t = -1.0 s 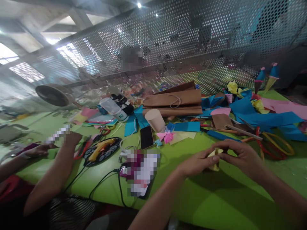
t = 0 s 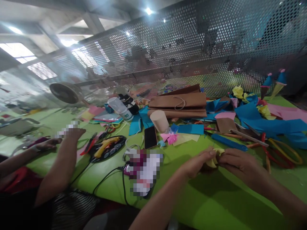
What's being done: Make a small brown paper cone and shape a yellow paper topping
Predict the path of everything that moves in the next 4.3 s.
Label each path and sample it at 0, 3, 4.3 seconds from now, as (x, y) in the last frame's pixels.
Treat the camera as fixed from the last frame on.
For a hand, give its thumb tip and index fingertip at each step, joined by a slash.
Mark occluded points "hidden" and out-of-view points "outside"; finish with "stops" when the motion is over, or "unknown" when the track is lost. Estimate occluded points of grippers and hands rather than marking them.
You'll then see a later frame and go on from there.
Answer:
small brown paper cone: (206, 167) (212, 153) (203, 148)
yellow paper topping: (214, 158) (220, 162) hidden
left hand: (216, 151)/(217, 157) (223, 162)/(218, 152) (221, 155)/(212, 150)
right hand: (221, 163)/(217, 167) (233, 153)/(231, 153) (222, 154)/(223, 153)

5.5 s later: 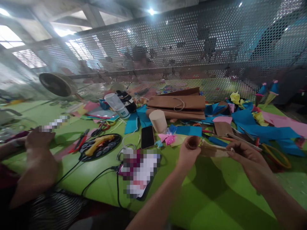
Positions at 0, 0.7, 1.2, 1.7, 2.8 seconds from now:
small brown paper cone: (193, 142) (204, 151) (198, 146) (193, 143) (204, 150)
crumpled off-white tissue: (213, 150) (221, 158) (217, 151) (216, 152) (221, 145)
left hand: (202, 148)/(200, 142) (219, 158)/(212, 153) (215, 151)/(207, 150) (208, 145)/(201, 142) (223, 157)/(217, 145)
right hand: (227, 150)/(227, 148) (231, 147)/(232, 139) (224, 153)/(224, 142) (229, 149)/(226, 143) (227, 153)/(226, 151)

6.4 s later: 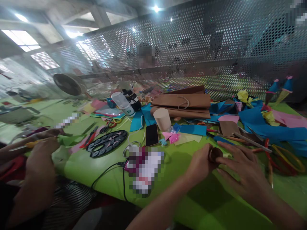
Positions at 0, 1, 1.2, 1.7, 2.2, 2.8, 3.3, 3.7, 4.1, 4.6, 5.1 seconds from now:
small brown paper cone: (215, 155) (216, 156) (218, 157) (220, 156) (223, 154) (219, 154) (219, 156) (220, 156) (219, 154) (201, 141) (213, 153)
crumpled off-white tissue: hidden hidden hidden hidden hidden hidden hidden hidden hidden (200, 143) (211, 154)
right hand: (221, 167)/(216, 161) (220, 167)/(214, 158) (218, 169)/(213, 161) (225, 158)/(223, 158) (225, 159)/(225, 159) (224, 159)/(222, 157) (224, 163)/(218, 157) (224, 164)/(220, 158) (224, 166)/(218, 159) (228, 155)/(223, 149) (229, 156)/(223, 155)

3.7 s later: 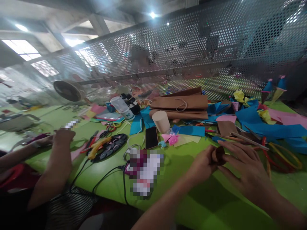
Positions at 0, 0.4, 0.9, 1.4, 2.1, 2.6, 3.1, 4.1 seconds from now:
small brown paper cone: (218, 155) (217, 154) (200, 141) (211, 152) (210, 150) (216, 157) hidden hidden
yellow paper topping: hidden hidden (220, 160) (223, 162) (225, 151) (228, 153) (224, 156) (218, 151)
crumpled off-white tissue: hidden hidden (198, 143) (210, 154) (208, 152) hidden hidden hidden
left hand: (224, 168)/(221, 155) (225, 166)/(221, 156) (212, 148)/(204, 144) (221, 163)/(216, 158) (221, 160)/(215, 153) (227, 167)/(220, 156) unknown
right hand: (222, 163)/(218, 157) (222, 165)/(216, 158) (227, 155)/(221, 149) (227, 156)/(222, 155) (219, 155)/(219, 150) (226, 154)/(225, 151) (223, 159)/(220, 151) (226, 161)/(220, 161)

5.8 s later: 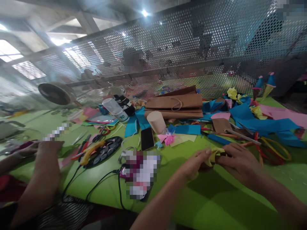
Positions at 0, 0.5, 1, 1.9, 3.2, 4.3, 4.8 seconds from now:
yellow paper topping: (213, 157) (213, 155) (213, 153) (211, 150) (211, 154) (211, 151) (211, 157)
right hand: (220, 161)/(215, 162) (219, 161)/(212, 158) (222, 153)/(224, 151) (221, 154)/(220, 147) (218, 163)/(212, 159) (211, 164)/(213, 170) (219, 164)/(213, 166)

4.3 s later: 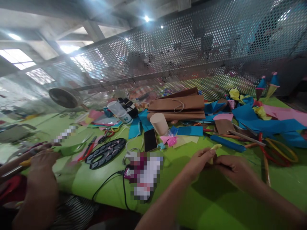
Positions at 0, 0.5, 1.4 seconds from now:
yellow paper topping: (214, 152) (214, 158) (217, 155)
left hand: (217, 150)/(217, 157) (216, 152)/(216, 159) (222, 157)/(223, 159)
right hand: (214, 165)/(217, 172) (222, 165)/(216, 168) (219, 160)/(216, 162)

